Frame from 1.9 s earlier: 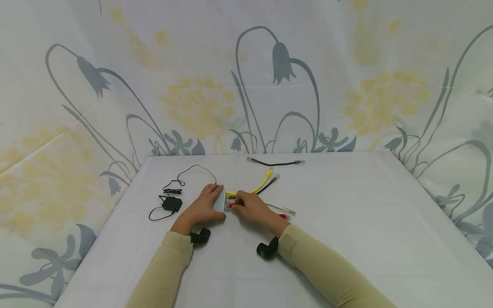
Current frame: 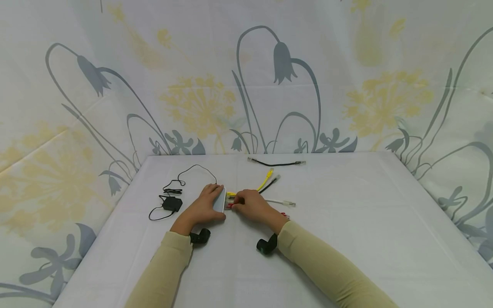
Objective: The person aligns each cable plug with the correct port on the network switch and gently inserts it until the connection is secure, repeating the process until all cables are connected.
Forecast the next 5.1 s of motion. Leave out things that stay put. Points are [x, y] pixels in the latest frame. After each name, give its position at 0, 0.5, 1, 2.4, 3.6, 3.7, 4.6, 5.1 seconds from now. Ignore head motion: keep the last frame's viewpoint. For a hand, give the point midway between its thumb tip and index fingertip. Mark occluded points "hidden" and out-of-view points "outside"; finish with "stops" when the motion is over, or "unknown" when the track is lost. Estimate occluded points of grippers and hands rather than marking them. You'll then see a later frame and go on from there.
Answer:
right hand: [236, 206] [236, 205] [236, 205] [235, 204] [234, 205] [233, 205] [237, 204] [248, 204]

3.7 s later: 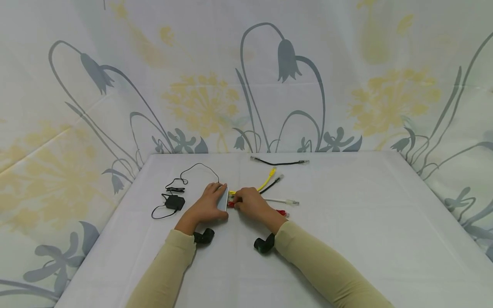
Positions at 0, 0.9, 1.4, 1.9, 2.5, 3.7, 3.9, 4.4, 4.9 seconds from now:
right hand: [236, 204] [240, 203] [251, 204] [255, 203] [259, 190] [260, 164] [261, 163] [263, 166] [265, 170]

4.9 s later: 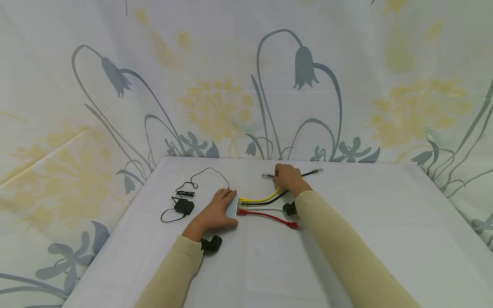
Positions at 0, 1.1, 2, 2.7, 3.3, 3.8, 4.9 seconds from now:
black ethernet cable: [293, 176] [303, 175] [312, 181] [313, 194] [312, 203] [312, 215] [301, 232]
right hand: [276, 177] [283, 170] [288, 176] [287, 189] [285, 200] [284, 211] [271, 225]

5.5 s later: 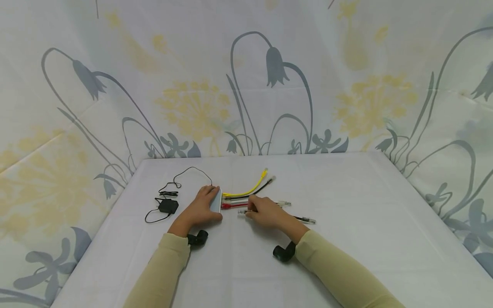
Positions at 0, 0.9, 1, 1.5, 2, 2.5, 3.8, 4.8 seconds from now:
black ethernet cable: [277, 215] [263, 211] [262, 212] [260, 210] stops
right hand: [249, 212] [236, 212] [236, 211] [233, 211] stops

